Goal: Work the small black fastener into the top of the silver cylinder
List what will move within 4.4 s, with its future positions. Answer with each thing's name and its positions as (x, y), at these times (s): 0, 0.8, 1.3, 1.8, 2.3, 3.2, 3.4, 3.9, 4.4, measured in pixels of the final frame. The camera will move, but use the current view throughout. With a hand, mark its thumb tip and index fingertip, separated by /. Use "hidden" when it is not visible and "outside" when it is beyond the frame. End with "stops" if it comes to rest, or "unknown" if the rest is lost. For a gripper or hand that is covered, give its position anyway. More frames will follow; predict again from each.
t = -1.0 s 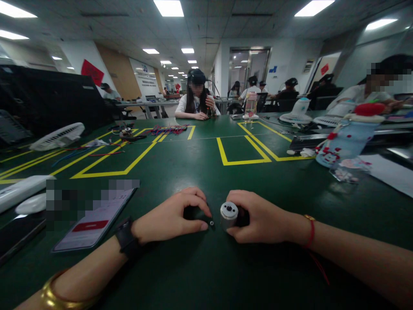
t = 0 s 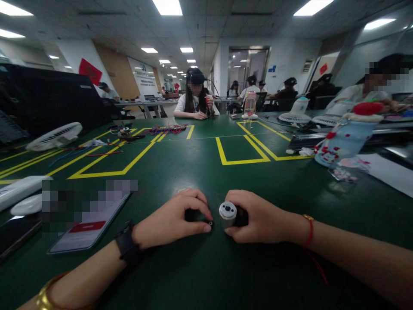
small black fastener: (210, 223) (226, 205) (226, 207) (226, 208) (226, 208) (227, 207) (228, 205) (213, 221) (212, 224)
left hand: (212, 231)/(213, 223) (222, 204)/(229, 202) (221, 207)/(233, 200) (213, 200)/(220, 206) (192, 178)/(196, 184) (224, 208)/(231, 205) (226, 205)/(230, 206) (213, 222)/(217, 220) (208, 208)/(215, 208)

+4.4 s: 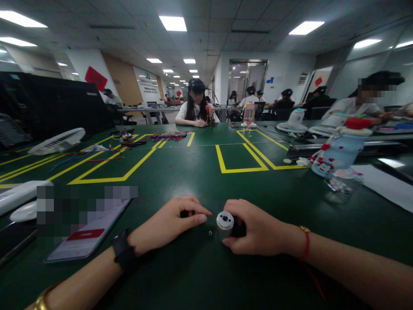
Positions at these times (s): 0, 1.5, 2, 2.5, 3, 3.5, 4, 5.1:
small black fastener: (210, 233) (211, 234) (223, 215) (223, 215) (224, 215) stops
left hand: (207, 217)/(214, 217) (210, 237)/(210, 232) (217, 214)/(226, 214) (219, 213)/(229, 212) (217, 216)/(227, 216) (205, 201)/(212, 204) (201, 200)/(205, 202) unknown

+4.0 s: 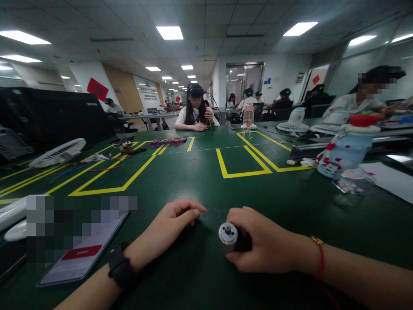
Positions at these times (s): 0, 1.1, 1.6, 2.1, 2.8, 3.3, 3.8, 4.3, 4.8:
small black fastener: (228, 230) (228, 230) (228, 230) (228, 230) (228, 230) (227, 231) (210, 236) (212, 245) (211, 246)
right hand: (234, 259)/(234, 241) (233, 266)/(235, 237) (236, 269)/(240, 241) (233, 263)/(237, 237) (236, 261)/(236, 242) (231, 259)/(232, 242) stops

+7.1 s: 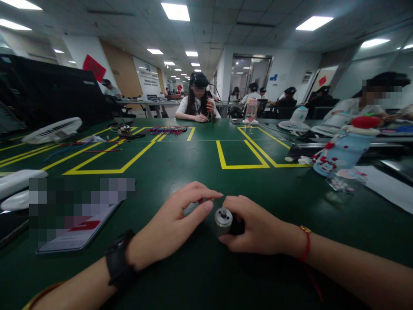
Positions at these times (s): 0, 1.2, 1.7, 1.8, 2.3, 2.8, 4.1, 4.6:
small black fastener: (223, 214) (223, 214) (223, 214) (224, 213) (206, 224) (204, 227) (204, 227) (223, 210)
left hand: (211, 202)/(223, 201) (204, 205)/(209, 210) (215, 209)/(227, 207) (219, 212)/(230, 212) (206, 226)/(208, 224) (205, 211)/(211, 212) (203, 235)/(209, 224) (217, 208)/(229, 206)

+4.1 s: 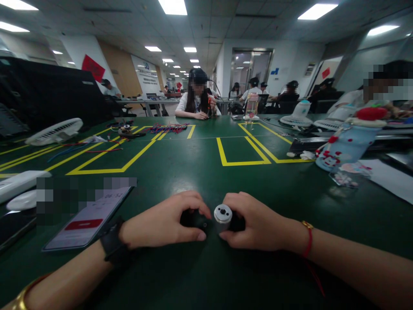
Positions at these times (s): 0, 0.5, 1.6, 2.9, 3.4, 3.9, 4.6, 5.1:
small black fastener: (205, 225) (223, 207) (223, 210) (208, 217) (205, 224) (205, 224) (212, 199) (223, 210)
left hand: (203, 232)/(209, 221) (217, 205)/(229, 203) (193, 189)/(198, 189) (205, 216)/(211, 218) (205, 218)/(213, 216) (190, 185)/(194, 181) (211, 203)/(218, 199) (217, 206)/(232, 199)

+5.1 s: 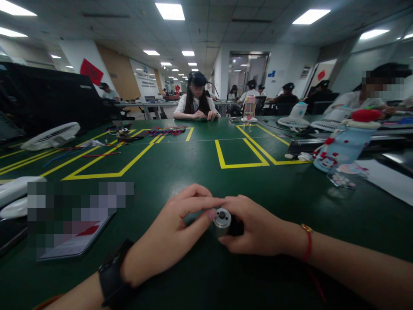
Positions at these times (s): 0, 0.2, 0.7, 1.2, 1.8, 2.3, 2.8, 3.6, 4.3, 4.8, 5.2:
small black fastener: (221, 214) (221, 215) (221, 215) (221, 215) (206, 223) (203, 229) (203, 229) (208, 202) (221, 215) stops
left hand: (214, 211)/(229, 203) (203, 197)/(213, 193) (193, 190)/(199, 188) (214, 212)/(222, 212) (206, 225)/(211, 222) (202, 218)/(210, 213) (189, 186)/(194, 189) (207, 206)/(211, 203) (212, 203)/(222, 197) (196, 189)/(203, 191) (212, 209)/(218, 210)

